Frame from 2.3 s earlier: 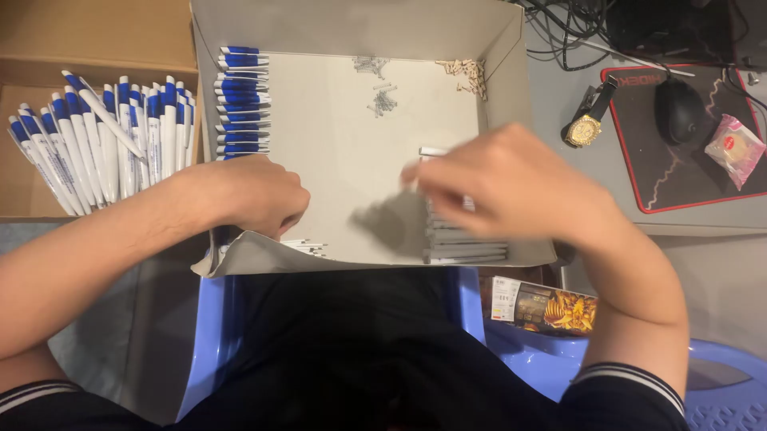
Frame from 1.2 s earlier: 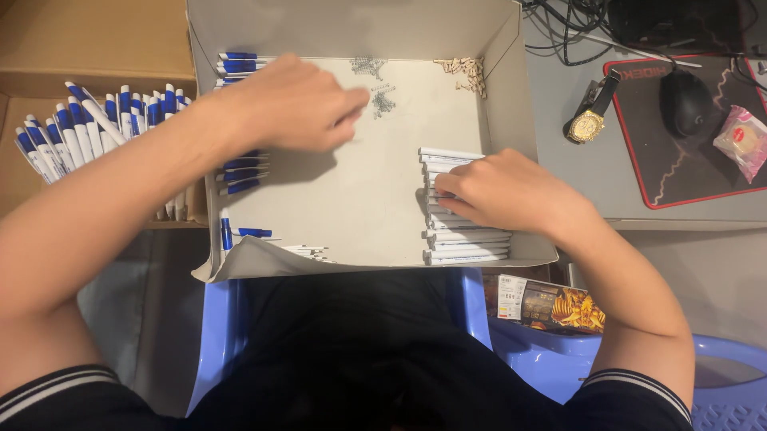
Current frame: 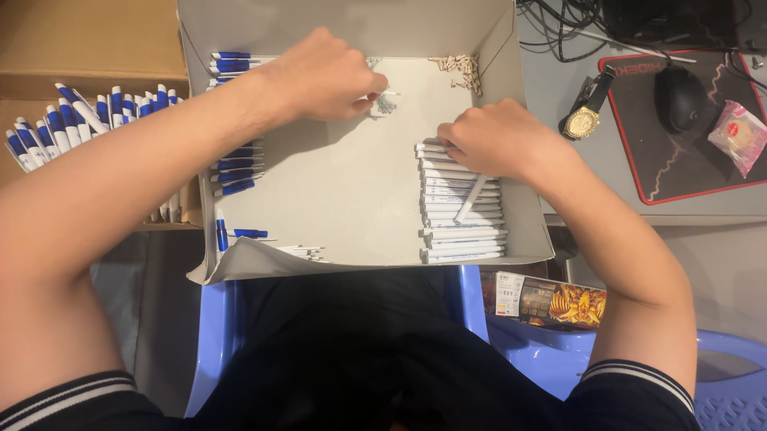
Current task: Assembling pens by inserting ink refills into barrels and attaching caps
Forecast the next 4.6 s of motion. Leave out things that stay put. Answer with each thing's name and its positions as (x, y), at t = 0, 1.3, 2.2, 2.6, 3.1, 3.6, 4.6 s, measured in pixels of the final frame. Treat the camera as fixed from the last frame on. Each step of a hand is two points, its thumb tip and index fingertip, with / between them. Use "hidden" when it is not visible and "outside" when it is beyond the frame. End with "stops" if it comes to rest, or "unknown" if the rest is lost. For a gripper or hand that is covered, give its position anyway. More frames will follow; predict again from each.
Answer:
white pen barrel: hidden (432, 114) (455, 142) (477, 134) (473, 141) (452, 146) (411, 141)
thin white ink refill: (385, 93) (355, 63) (374, 85) (388, 99) (396, 116) (389, 128) (383, 136)
small metal spring: hidden hidden (413, 123) (426, 104) (421, 114) (409, 127) hidden
left hand: (364, 95)/(358, 95) (376, 96)/(375, 102) (404, 118)/(399, 131) (372, 106)/(380, 116) (383, 123)/(366, 135) (393, 129)/(375, 125) (388, 142)/(381, 128)
right hand: (457, 143)/(459, 146) (439, 134)/(462, 134) (418, 131)/(428, 118) (438, 111)/(449, 103) (432, 120)/(442, 110) (414, 134)/(417, 119) (403, 153)/(422, 159)

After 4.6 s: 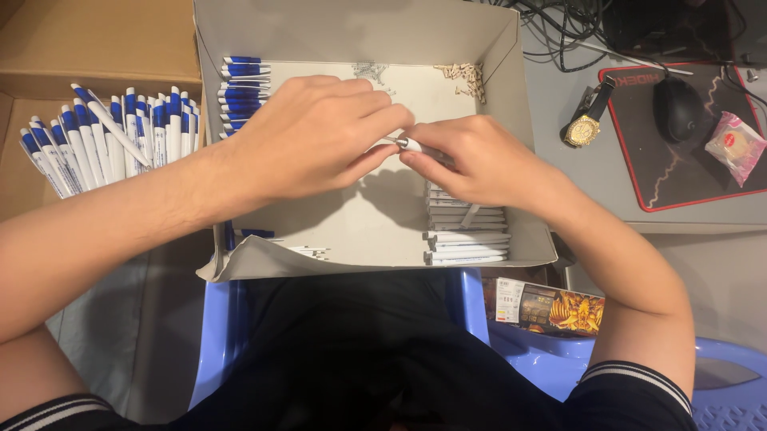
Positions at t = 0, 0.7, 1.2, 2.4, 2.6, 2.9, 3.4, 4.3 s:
white pen barrel: (415, 146) (410, 161) (406, 175) (397, 183) stops
left hand: (393, 147)/(387, 133) (394, 169)/(418, 136) (392, 166)/(401, 147) (382, 158)/(387, 165) (380, 158)/(395, 163) (376, 159)/(401, 162) (394, 166)/(384, 167) (396, 177)/(395, 164)
right hand: (407, 158)/(425, 163) (403, 172)/(428, 174) (401, 177)/(398, 179) (466, 57)/(480, 63) (466, 58)/(481, 62) (480, 56)/(481, 66) (475, 60)/(483, 70) (418, 151)/(411, 151)

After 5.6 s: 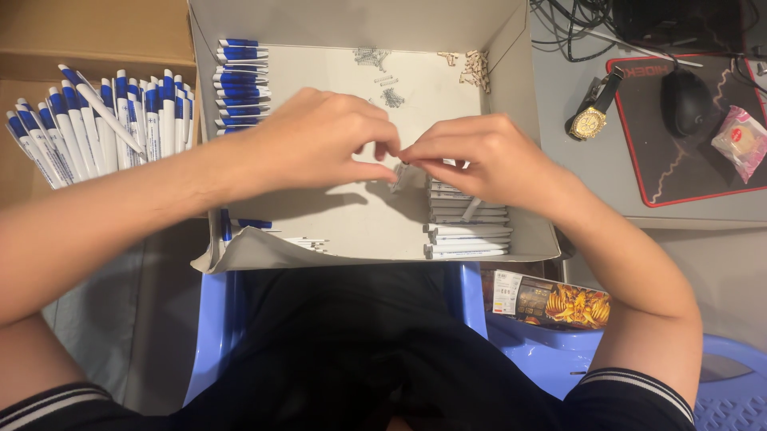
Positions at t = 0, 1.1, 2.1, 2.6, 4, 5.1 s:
white pen barrel: (399, 175) (406, 178) (411, 180) (412, 174) (416, 172) (416, 161)
small beige clicker piece: (401, 157) (415, 165) (409, 168) (396, 169) (391, 169) hidden
blue pen cap: hidden hidden hidden hidden (280, 170) (370, 157)
left hand: (390, 174)/(384, 161) (250, 151)/(247, 158) (259, 158)/(253, 159) (250, 151)/(248, 157) (270, 167)/(267, 163) (374, 167)/(370, 153)
right hand: (417, 159)/(402, 165) (416, 178)/(409, 161) (411, 180)/(402, 178) (411, 178)/(398, 179) (410, 174)/(401, 175) (414, 167)/(401, 166)

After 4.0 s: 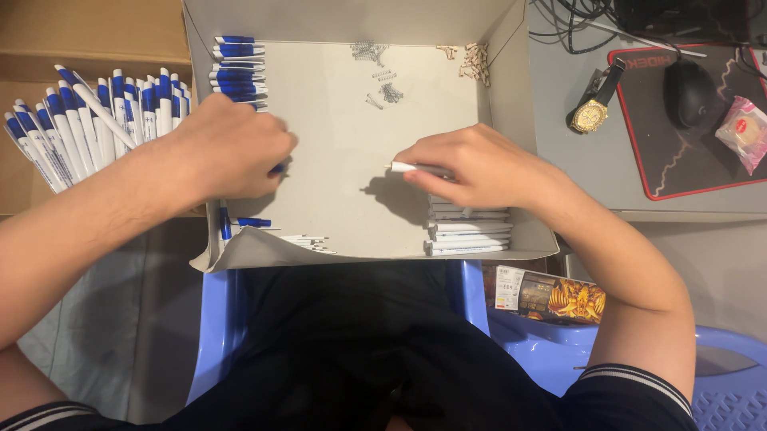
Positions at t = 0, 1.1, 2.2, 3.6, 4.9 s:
blue pen cap: (278, 169) (367, 154) (386, 164) (337, 172) (339, 174)
left hand: (268, 166)/(265, 162) (372, 164)/(368, 150) (389, 177)/(399, 168) (346, 181)/(364, 165) (349, 182)/(360, 174)
right hand: (408, 171)/(400, 173) (412, 164)/(399, 163) (410, 168)/(413, 177) (442, 169)/(455, 190) (440, 173)/(443, 186)

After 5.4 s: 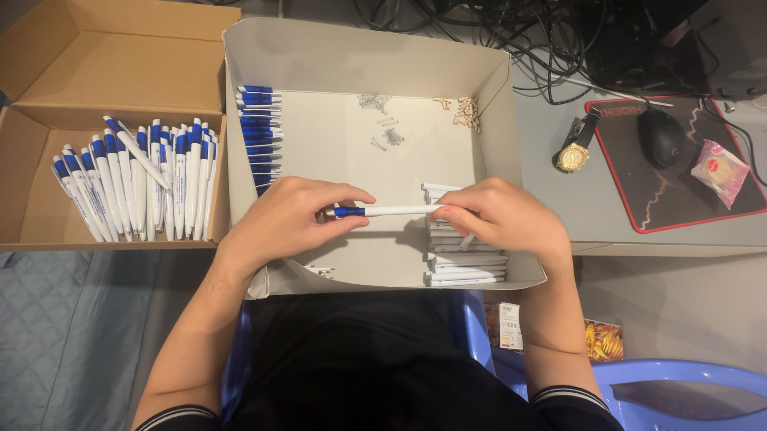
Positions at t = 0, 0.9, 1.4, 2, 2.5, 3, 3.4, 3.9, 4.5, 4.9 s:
left hand: (360, 222)/(370, 204) (359, 215)/(369, 215) (362, 223)/(374, 204) (356, 215)/(364, 214) (355, 209)/(362, 221) (357, 215)/(370, 205) stops
right hand: (437, 207)/(456, 229) (440, 216)/(431, 207) (441, 213)/(433, 214) (448, 208)/(434, 197) (449, 206)/(442, 203) (447, 205)/(438, 205) (444, 204)/(438, 209) (443, 201)/(455, 218) (436, 207)/(448, 220) (437, 203)/(468, 227)

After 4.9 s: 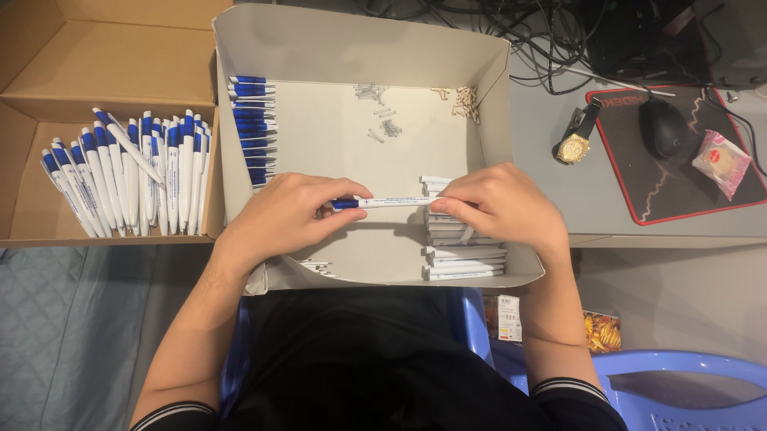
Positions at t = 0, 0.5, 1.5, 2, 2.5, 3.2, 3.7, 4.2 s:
right hand: (435, 196)/(467, 220) (435, 195)/(452, 212) (434, 200)/(429, 204) (431, 199)/(454, 218) (435, 197)/(460, 220) (435, 198)/(447, 213) (438, 194)/(460, 218) (435, 200)/(444, 210)

